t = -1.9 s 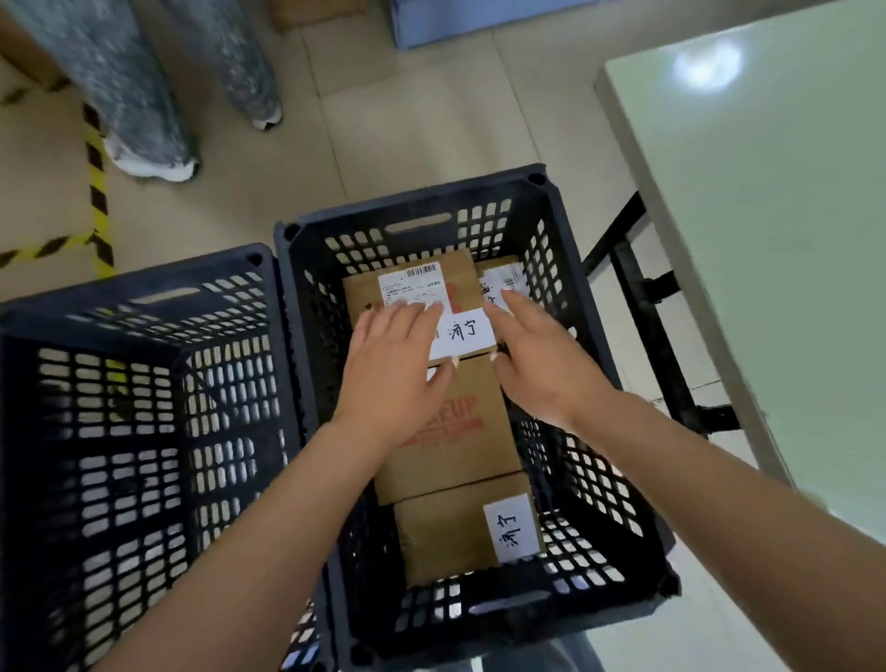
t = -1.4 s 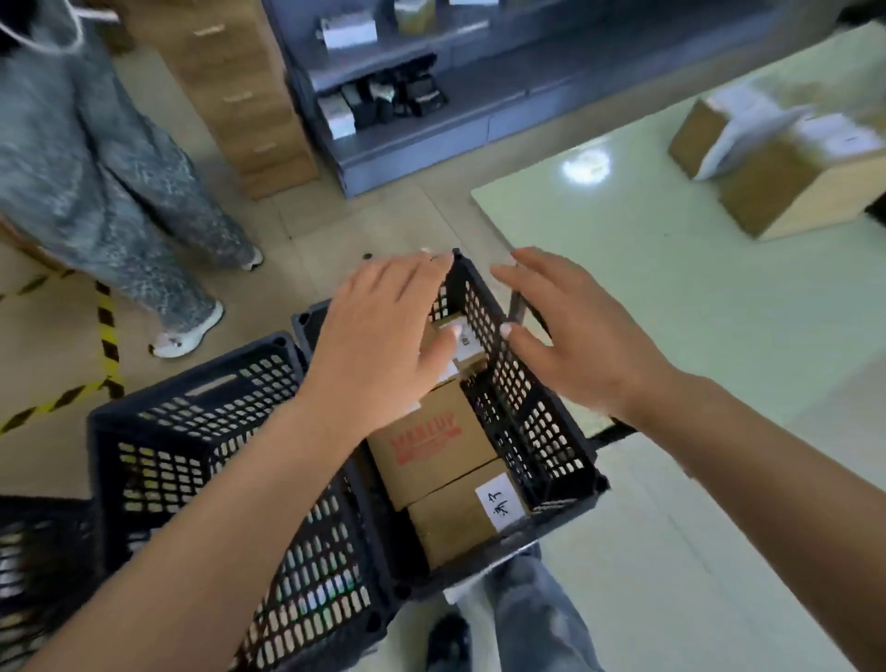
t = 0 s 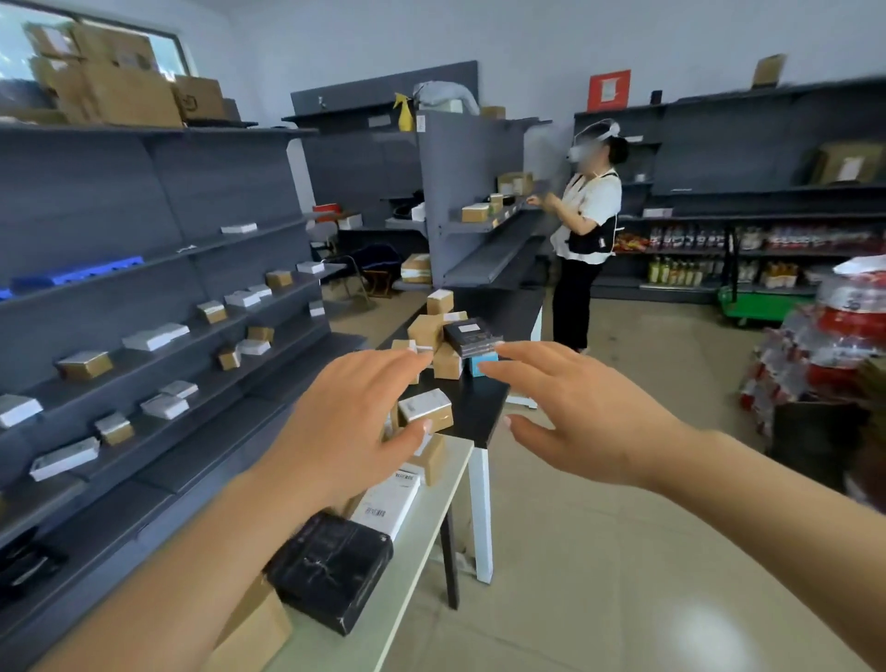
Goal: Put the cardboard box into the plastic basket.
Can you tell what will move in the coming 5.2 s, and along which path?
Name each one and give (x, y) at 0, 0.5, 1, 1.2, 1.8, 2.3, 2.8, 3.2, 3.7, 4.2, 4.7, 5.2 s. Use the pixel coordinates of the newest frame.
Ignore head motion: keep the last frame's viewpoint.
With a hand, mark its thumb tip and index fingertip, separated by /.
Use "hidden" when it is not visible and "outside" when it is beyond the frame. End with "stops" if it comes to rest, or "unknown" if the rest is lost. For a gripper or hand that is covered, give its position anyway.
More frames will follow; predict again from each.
small cardboard box with white shipping label: (440, 302) (440, 302) (440, 302) (440, 302) (440, 302) (440, 302) (440, 302) (440, 302) (439, 301) (457, 305) (454, 282) (466, 255)
left hand: (433, 422)/(431, 354) (502, 308)/(499, 278) (549, 268)/(541, 246) (538, 269)/(533, 246) (525, 248)/(515, 244) (511, 245)/(501, 234) (475, 255)/(464, 249) (453, 275)/(441, 273) (448, 296)/(429, 292) (459, 299)/(444, 297) (463, 280)/(447, 273) (482, 261)/(468, 253)
right hand: (506, 414)/(476, 360) (538, 306)/(524, 282) (573, 259)/(560, 240) (560, 261)/(547, 245) (537, 246)/(526, 237) (523, 241)/(511, 235) (489, 247)/(478, 243) (463, 266)/(451, 265) (451, 295)/(437, 290) (467, 294)/(451, 290) (467, 275)/(453, 265) (479, 241)/(464, 234)

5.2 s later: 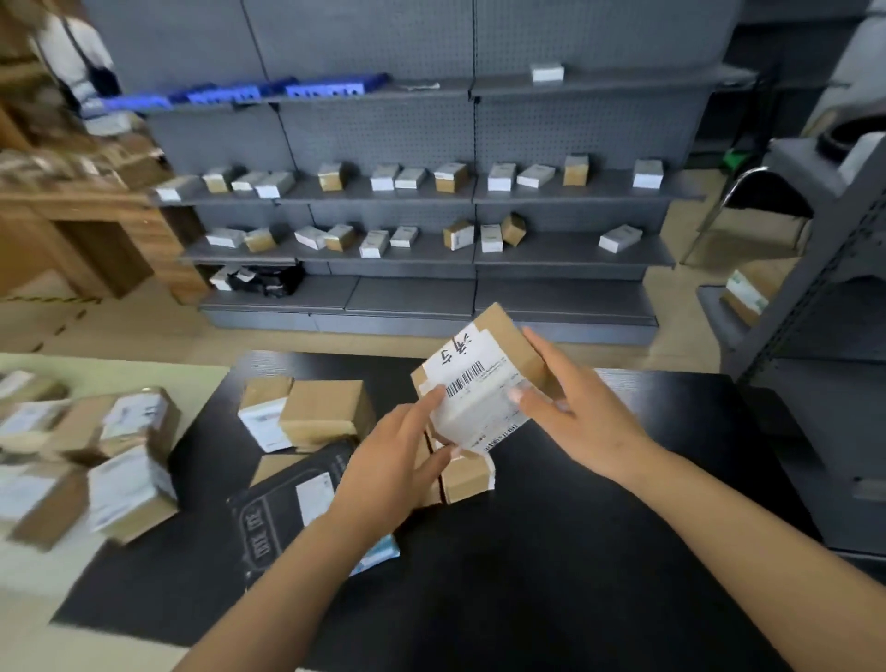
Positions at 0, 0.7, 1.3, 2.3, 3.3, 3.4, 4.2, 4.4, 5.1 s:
small cardboard box with white shipping label: (482, 381) (315, 536) (260, 453) outside outside outside outside outside outside
left hand: (458, 444)/(444, 381) (305, 616)/(292, 472) (235, 540)/(141, 438) outside unknown
right hand: (513, 386)/(523, 324) (291, 619)/(240, 496) (313, 498)/(264, 386) outside outside outside outside outside outside

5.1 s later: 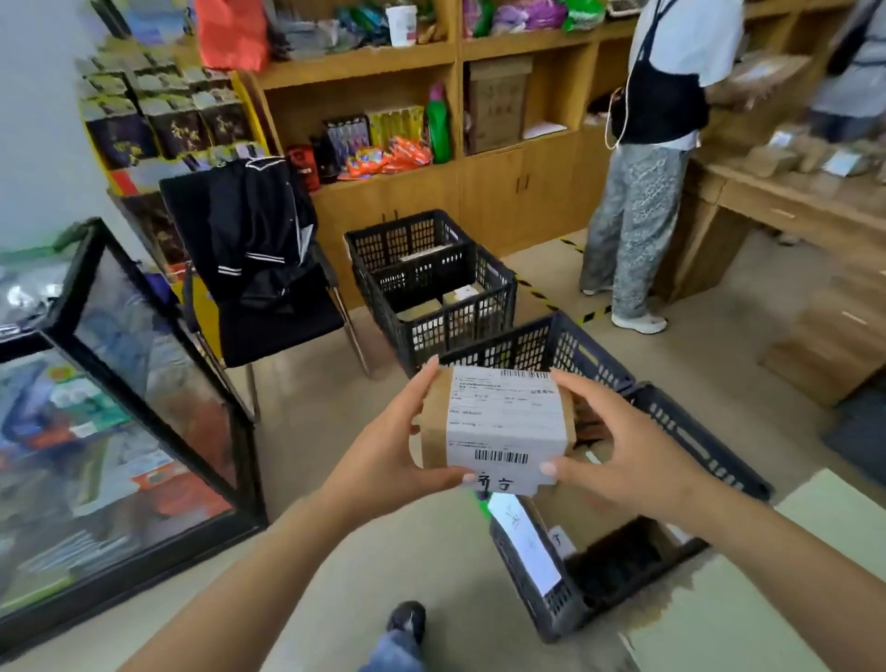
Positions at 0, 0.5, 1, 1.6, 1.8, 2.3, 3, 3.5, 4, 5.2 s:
small cardboard box with white shipping label: (497, 428) (570, 360) (665, 392) (667, 459) (651, 492) (638, 532) (629, 545) (640, 544) stops
left hand: (474, 476)/(434, 352) (532, 363)/(568, 293) (628, 381)/(688, 337) (621, 423)/(660, 410) (593, 448)/(623, 439) (570, 491)/(604, 483) (566, 494)/(601, 482) (564, 497)/(600, 482) (567, 497)/(601, 482) (858, 360)/outside
right hand: (538, 464)/(550, 366) (564, 380)/(627, 333) (642, 392)/(725, 362) (630, 448)/(694, 453) (616, 481)/(674, 493) (608, 521)/(659, 538) (597, 532)/(617, 534) (586, 551)/(602, 556) (597, 550)/(619, 552) (846, 378)/outside

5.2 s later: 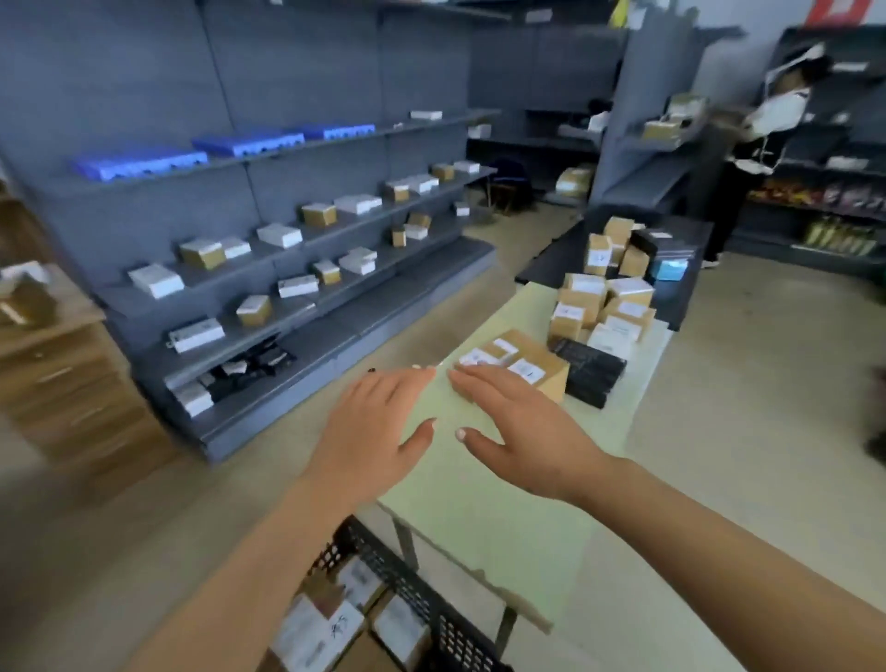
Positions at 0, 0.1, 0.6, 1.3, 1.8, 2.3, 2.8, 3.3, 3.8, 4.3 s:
small cardboard box with shipping label and handwritten tag: (598, 254) (598, 254) (598, 254) (598, 254) (598, 254) (598, 254) (598, 254) (598, 254) (594, 250) (627, 212)
left hand: (430, 421)/(427, 374) (503, 370)/(500, 325) (870, 256)/(871, 202) (839, 211)/(837, 183) (832, 190)/(829, 169) (750, 202)/(742, 185) (670, 208)/(661, 194) (615, 234)/(598, 225) (605, 249)/(581, 241) (636, 219)/(620, 189)
right hand: (455, 431)/(450, 371) (539, 372)/(530, 314) outside outside/(885, 164) (869, 187)/(856, 168) (784, 192)/(772, 172) (702, 202)/(687, 187) (651, 208)/(636, 202) (639, 211)/(623, 207) (639, 216)/(616, 199)

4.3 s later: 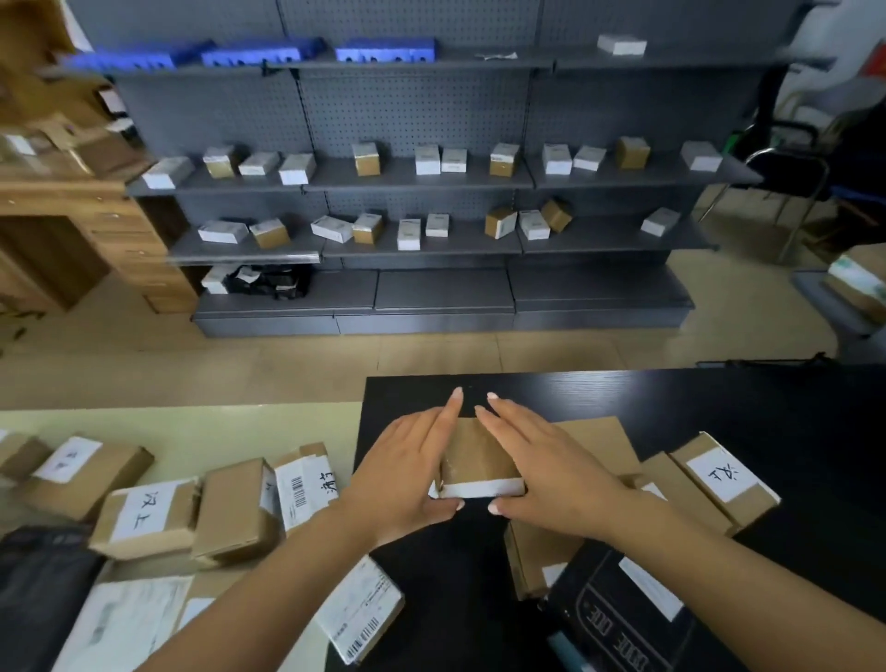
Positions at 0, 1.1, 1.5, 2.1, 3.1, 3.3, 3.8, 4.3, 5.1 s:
small cardboard box with shipping label and handwritten tag: (478, 459) (274, 467) (277, 487) (306, 495) (303, 417) (295, 421) (338, 392) (323, 427) hidden
left hand: (470, 499)/(456, 386) (209, 518)/(187, 419) (210, 517)/(209, 424) (254, 513)/(258, 423) (298, 524)/(197, 378) (288, 521)/(185, 375) (342, 500)/(229, 340) (356, 546)/(159, 412) unknown
right hand: (483, 501)/(475, 401) (278, 542)/(271, 395) (256, 564)/(247, 428) (288, 563)/(287, 422) (279, 461)/(342, 350) (271, 467)/(330, 342) (321, 469)/(376, 304) (352, 531)/(356, 318) unknown

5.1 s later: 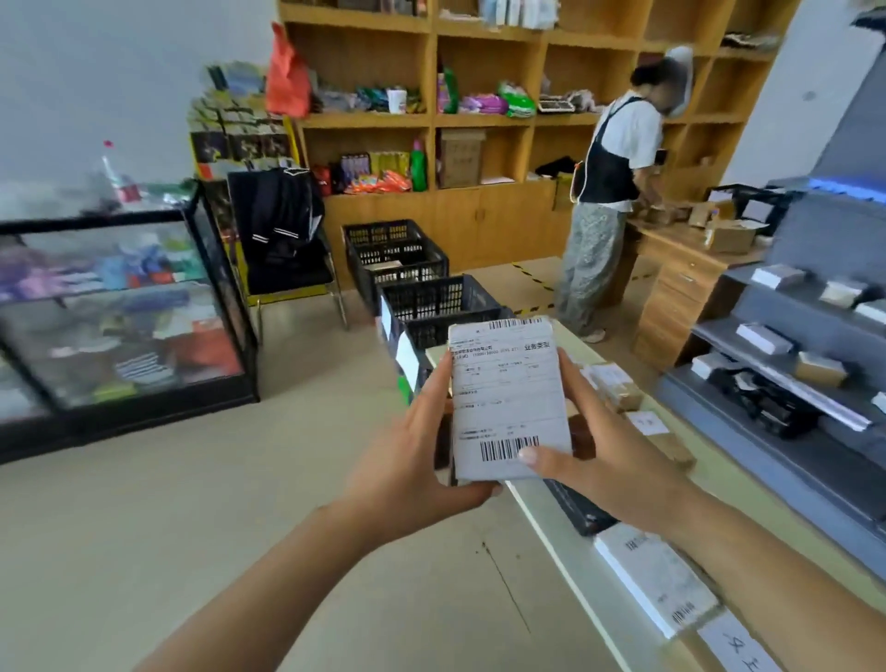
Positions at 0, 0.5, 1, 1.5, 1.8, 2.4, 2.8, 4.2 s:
small cardboard box with shipping label and handwritten tag: (508, 399) (319, 296) (328, 223) (355, 200) (395, 203) (468, 215) (470, 260) (458, 372)
left hand: (497, 481)/(446, 341) (327, 355)/(270, 267) (330, 263)/(300, 204) (350, 227)/(342, 180) (384, 229)/(387, 190) (454, 236)/(473, 205) (449, 268)/(483, 258) (435, 360)/(454, 358)
right hand: (506, 444)/(535, 329) (325, 314)/(337, 247) (327, 228)/(339, 196) (351, 209)/(373, 188) (388, 211)/(413, 195) (460, 215)/(492, 214) (462, 261)/(489, 259) (446, 370)/(467, 371)

